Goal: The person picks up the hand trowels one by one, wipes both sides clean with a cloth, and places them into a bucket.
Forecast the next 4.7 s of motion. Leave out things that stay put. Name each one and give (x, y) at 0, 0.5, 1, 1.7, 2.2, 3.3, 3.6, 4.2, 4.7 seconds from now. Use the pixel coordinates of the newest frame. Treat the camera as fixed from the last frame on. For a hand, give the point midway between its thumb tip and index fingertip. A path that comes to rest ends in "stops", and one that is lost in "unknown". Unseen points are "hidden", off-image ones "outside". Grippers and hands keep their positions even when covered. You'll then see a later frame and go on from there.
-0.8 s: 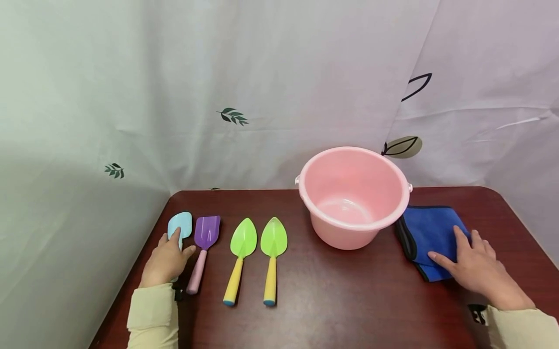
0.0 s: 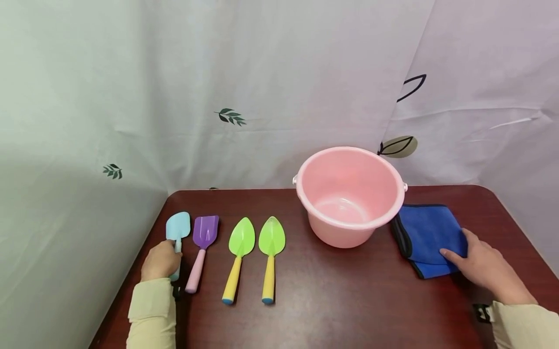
light blue trowel: (178, 240) (178, 240) (177, 241) (172, 242) (169, 237) (214, 234) (235, 237) (264, 252) (287, 264)
blue cloth with black trim: (431, 239) (431, 239) (431, 238) (435, 237) (452, 229) (451, 225) (447, 231) (420, 269) (387, 276)
left hand: (170, 254) (169, 257) (167, 258) (159, 252) (155, 248) (198, 250) (217, 254) (243, 269) (260, 284)
right hand: (456, 241) (465, 238) (463, 239) (468, 237) (483, 228) (492, 238) (487, 246) (456, 281) (416, 288)

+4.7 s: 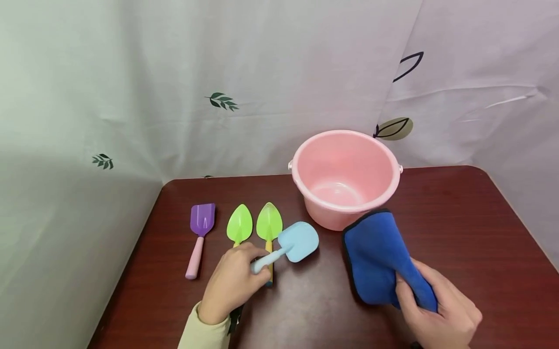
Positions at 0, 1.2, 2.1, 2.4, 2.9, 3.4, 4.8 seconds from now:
light blue trowel: (284, 250) (313, 263) (300, 262) (301, 262) (303, 261) (306, 260) (308, 257)
blue cloth with black trim: (383, 261) (342, 259) (334, 265) (337, 264) (337, 265) (337, 264) (347, 266)
left hand: (259, 270) (297, 274) (294, 272) (296, 271) (297, 268) (296, 269) (288, 269)
right hand: (410, 269) (318, 269) (306, 268) (312, 263) (322, 258) (329, 252) (350, 245)

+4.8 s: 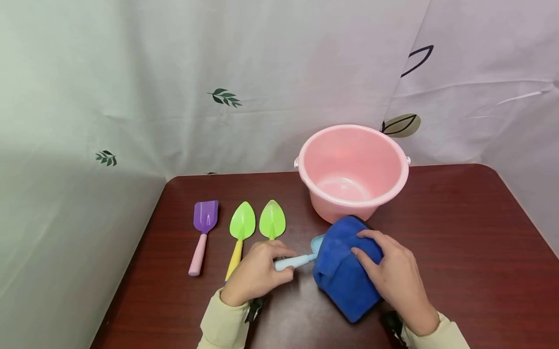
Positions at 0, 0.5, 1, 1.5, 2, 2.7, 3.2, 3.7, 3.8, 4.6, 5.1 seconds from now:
light blue trowel: (311, 257) (307, 254) (311, 259) (311, 260) (311, 258) (301, 253) (297, 248) (294, 246) (293, 245) (310, 255) (306, 263)
blue cloth with black trim: (351, 267) (363, 268) (345, 272) (341, 268) (353, 267) (371, 263) (379, 263) (376, 265) (375, 264) (354, 272) (340, 269)
left hand: (291, 268) (286, 266) (293, 271) (296, 272) (289, 270) (275, 266) (272, 264) (271, 260) (273, 260) (291, 270) (295, 273)
right hand: (354, 245) (368, 244) (345, 251) (337, 252) (352, 247) (376, 243) (384, 246) (381, 249) (381, 249) (355, 260) (338, 260)

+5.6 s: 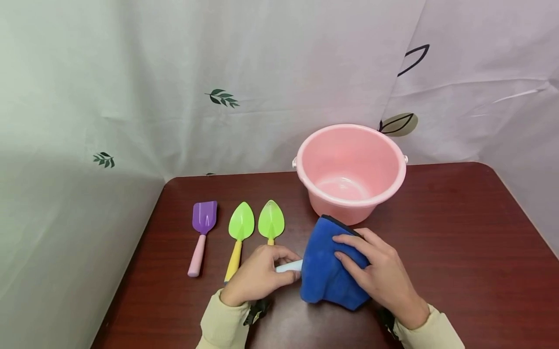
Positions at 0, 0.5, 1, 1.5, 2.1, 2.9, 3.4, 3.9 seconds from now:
blue cloth with black trim: (337, 264) (346, 264) (360, 267) (365, 265) (347, 279) (352, 274) (357, 268) (362, 268)
left hand: (297, 274) (294, 276) (289, 279) (275, 274) (296, 283) (294, 286) (283, 285) (273, 283)
right hand: (333, 251) (340, 249) (352, 246) (359, 253) (343, 268) (344, 257) (347, 252) (352, 249)

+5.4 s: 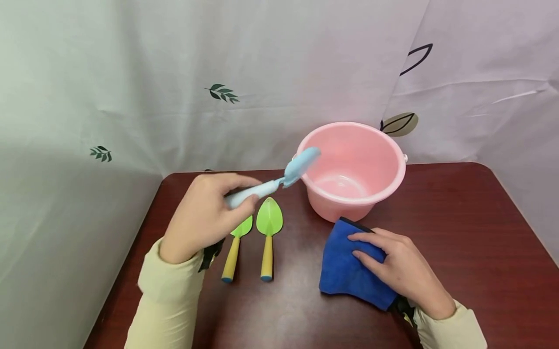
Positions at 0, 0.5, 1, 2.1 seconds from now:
light blue trowel: (280, 181) (312, 157) (321, 162) (323, 181)
left hand: (253, 195) (284, 168) (308, 162) (318, 172)

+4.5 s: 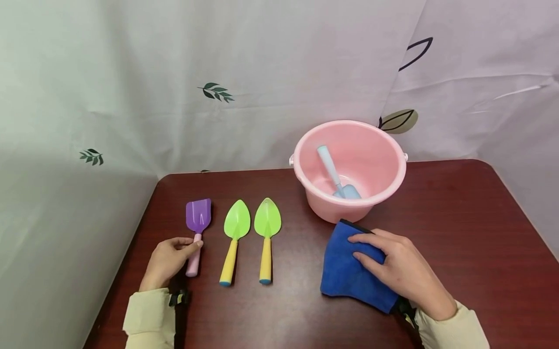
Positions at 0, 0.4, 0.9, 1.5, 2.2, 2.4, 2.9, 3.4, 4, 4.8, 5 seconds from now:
purple trowel with pink handle: (197, 235) (198, 235) (197, 234) (195, 233) (203, 226) (217, 227) (257, 247) (289, 259) (305, 273) (311, 275) (310, 272)
blue cloth with black trim: (359, 267) (359, 266) (360, 266) (361, 266) (360, 265) (360, 265) (355, 268) (349, 279) (340, 274) (347, 272) (351, 269)
left hand: (189, 245) (189, 247) (187, 245) (185, 244) (192, 238) (202, 240) (240, 261) (270, 270) (290, 280) (295, 286) (291, 284)
right hand: (350, 252) (350, 252) (350, 252) (352, 251) (353, 250) (352, 251) (348, 256) (342, 270) (327, 272) (335, 256) (341, 252)

